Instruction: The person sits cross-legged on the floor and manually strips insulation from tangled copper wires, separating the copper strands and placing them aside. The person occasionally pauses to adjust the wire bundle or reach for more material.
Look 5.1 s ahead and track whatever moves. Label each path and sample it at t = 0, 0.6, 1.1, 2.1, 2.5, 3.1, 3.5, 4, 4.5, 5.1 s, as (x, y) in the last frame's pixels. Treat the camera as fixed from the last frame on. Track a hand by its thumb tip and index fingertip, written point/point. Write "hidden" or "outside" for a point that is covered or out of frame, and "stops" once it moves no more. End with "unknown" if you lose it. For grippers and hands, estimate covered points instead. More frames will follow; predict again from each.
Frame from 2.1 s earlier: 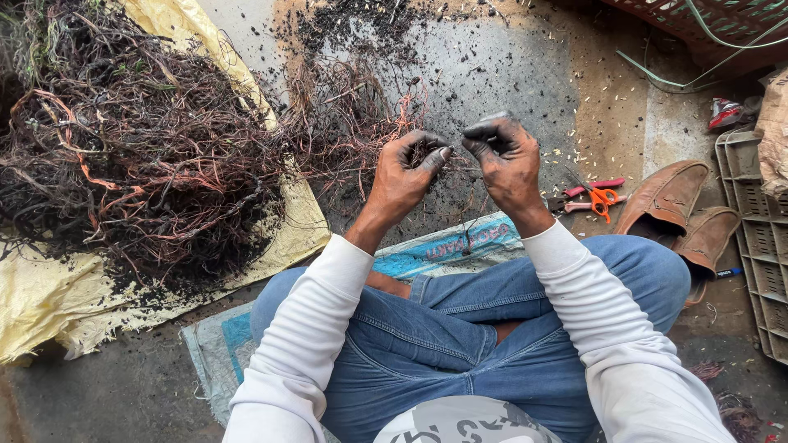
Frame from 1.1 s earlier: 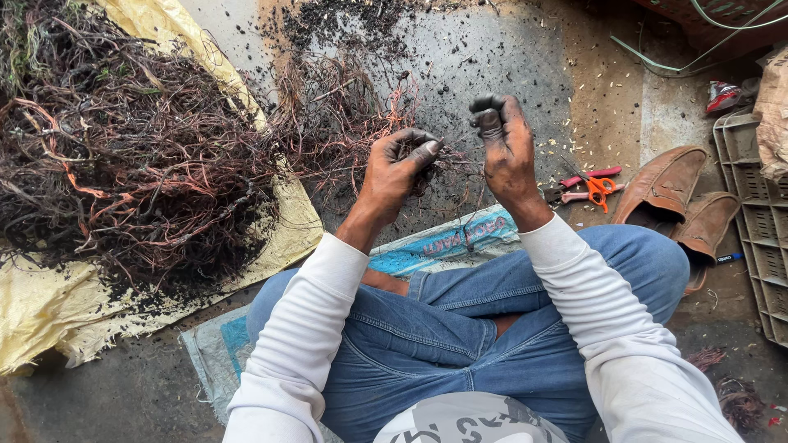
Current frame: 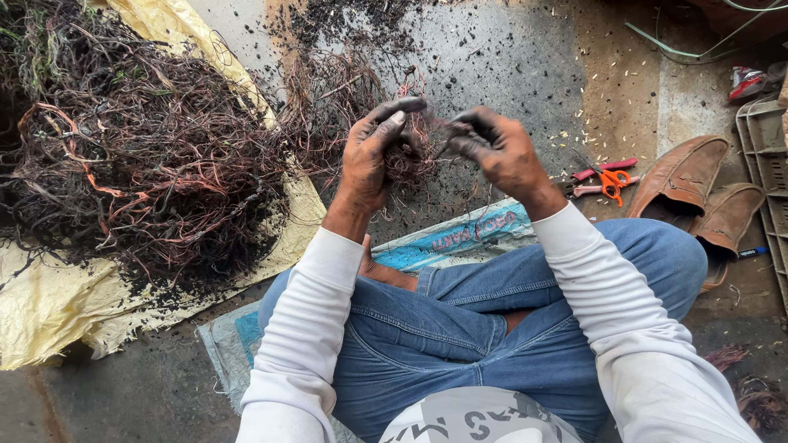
small tangled bundle of burnt copper wire: (412, 150) (424, 145) (414, 149) (430, 148) (430, 154) stops
left hand: (400, 120)/(414, 105) (435, 165)/(438, 129) (384, 135)/(376, 124) (449, 161)/(437, 139) (440, 158)/(441, 154) (436, 147)/(438, 145) (440, 148)/(439, 141) (439, 147)/(440, 146) stops
right hand: (456, 143)/(451, 131) (477, 123)/(473, 100) (462, 138)/(460, 120) (459, 146)/(455, 133) (455, 146)/(459, 132) (447, 148)/(452, 134) (448, 142)/(451, 135) (444, 152)/(452, 135) (451, 149)/(456, 142) (448, 157)/(465, 148)

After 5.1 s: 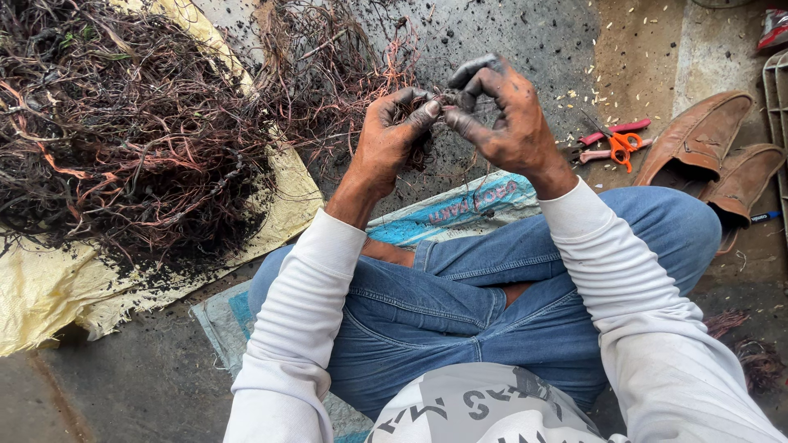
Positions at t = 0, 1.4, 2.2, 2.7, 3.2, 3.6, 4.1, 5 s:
left hand: (437, 108)/(440, 109) (432, 122)/(438, 109) (437, 121)/(436, 112) (432, 110)/(443, 96) (438, 117)/(442, 53) (433, 115)/(435, 64) (422, 96)/(430, 61) (426, 116)/(444, 101)
right hand: (450, 118)/(469, 108) (453, 115)/(448, 91) (468, 87)/(465, 74) (447, 120)/(445, 75) (444, 132)/(467, 51) (456, 126)/(483, 43) (457, 110)/(457, 79) (494, 80)/(472, 67)

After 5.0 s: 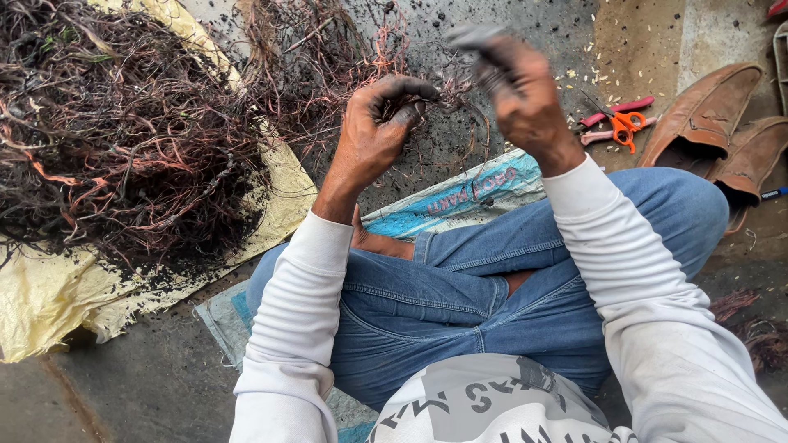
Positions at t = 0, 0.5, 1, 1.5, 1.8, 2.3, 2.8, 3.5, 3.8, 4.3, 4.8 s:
small tangled bundle of burnt copper wire: (428, 102) (431, 103) (433, 104) (432, 109) (432, 111) (431, 118) (434, 108) (428, 112) (425, 112) (434, 116) (433, 112)
left hand: (417, 108)/(434, 92) (419, 102)/(428, 89) (432, 101)/(436, 79) (431, 104)/(426, 98) (437, 112)/(432, 107) (436, 114)/(433, 113) (430, 109)/(426, 110) (428, 105)/(431, 90) (428, 107)/(431, 102) (432, 113)/(435, 109) (430, 107)/(429, 107)
right hand: (484, 67)/(460, 55) (455, 85)/(452, 77) (469, 77)/(464, 72) (449, 105)/(448, 88) (450, 87)/(456, 80) (467, 59)/(456, 70) (455, 86)/(459, 77) (446, 97)/(452, 86) (442, 99)/(443, 90) (485, 55)/(488, 18) (454, 99)/(456, 90)

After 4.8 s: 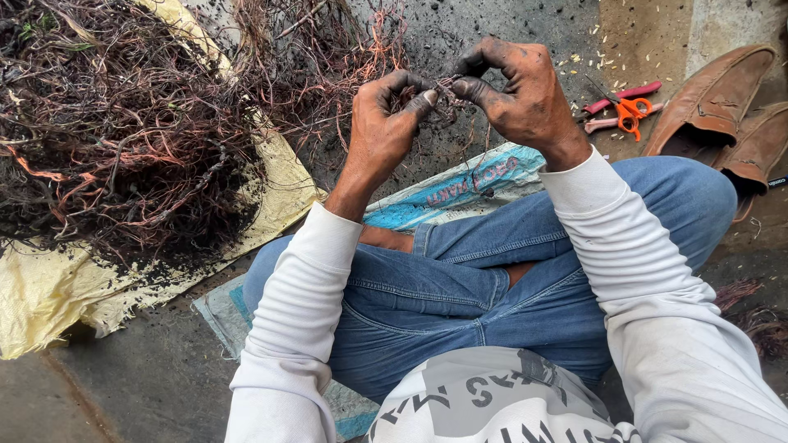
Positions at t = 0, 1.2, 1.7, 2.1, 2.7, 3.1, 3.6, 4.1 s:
left hand: (432, 95)/(431, 95) (424, 94)/(423, 92) (433, 104)/(432, 104) (425, 88)/(421, 88) (419, 88)/(414, 93) (423, 93)/(418, 90) (431, 97)/(427, 92) (430, 94)/(427, 90)
right hand: (456, 86)/(459, 76) (464, 87)/(491, 10) (452, 98)/(440, 28) (450, 95)/(456, 52) (468, 63)/(484, 10) (446, 98)/(442, 43) (449, 82)/(452, 72) (447, 88)/(454, 78)

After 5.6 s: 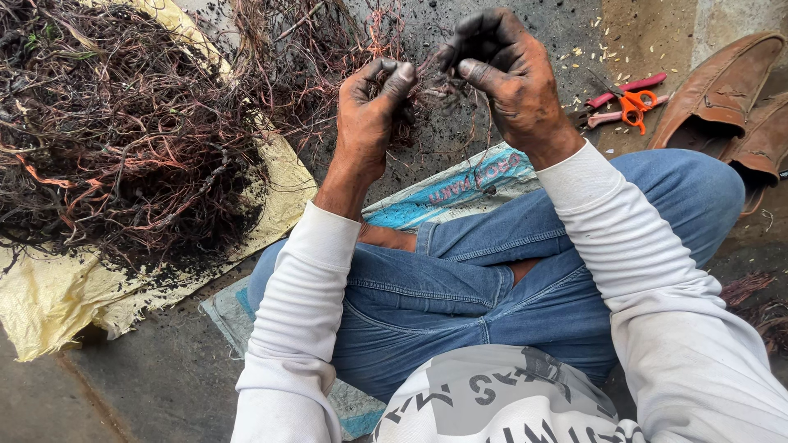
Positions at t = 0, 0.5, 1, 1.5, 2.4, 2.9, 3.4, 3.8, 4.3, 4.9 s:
small tangled bundle of burnt copper wire: (416, 94) (404, 105) (409, 102) (414, 111) (426, 99) stops
left hand: (408, 72)/(410, 83) (370, 57)/(400, 81) (402, 89)/(382, 89) (398, 99)/(391, 81) (433, 90)/(431, 88) (434, 92)/(436, 91) (434, 91)/(429, 91) stops
right hand: (463, 67)/(460, 34) (437, 99)/(428, 72) (438, 95)/(460, 77) (439, 108)/(437, 60) (451, 80)/(456, 65) (475, 37)/(485, 13) (448, 86)/(452, 68) (462, 53)/(453, 33) (454, 69)/(458, 65) (444, 84)/(456, 72)

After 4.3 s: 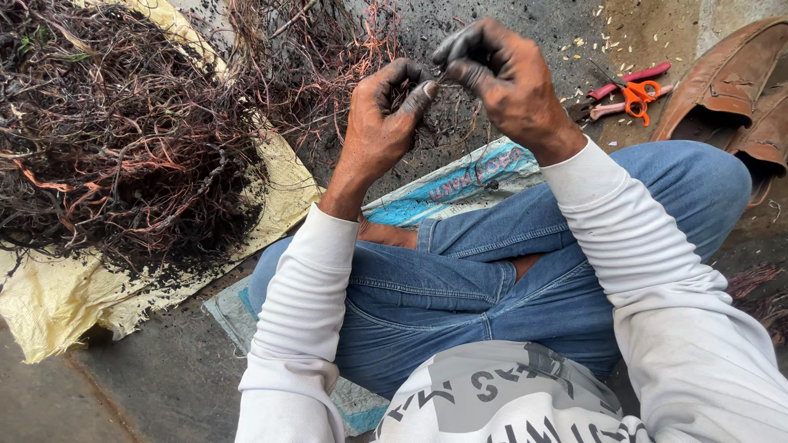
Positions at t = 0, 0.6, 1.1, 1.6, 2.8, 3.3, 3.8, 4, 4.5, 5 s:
left hand: (434, 87)/(429, 89) (432, 83)/(430, 90) (422, 78)/(425, 85) (427, 77)/(425, 86) (405, 60)/(410, 79) (431, 75)/(428, 82) (426, 79)/(432, 76) (423, 80)/(427, 77) (414, 70)/(417, 74) (399, 61)/(400, 74)
right hand: (452, 66)/(457, 63) (443, 82)/(455, 70) (450, 62)/(465, 29) (456, 91)/(449, 6) (446, 76)/(459, 62) (461, 49)/(468, 55) (512, 6)/(495, 36) (461, 64)/(457, 29) (483, 32)/(478, 46) (514, 12)/(462, 25)

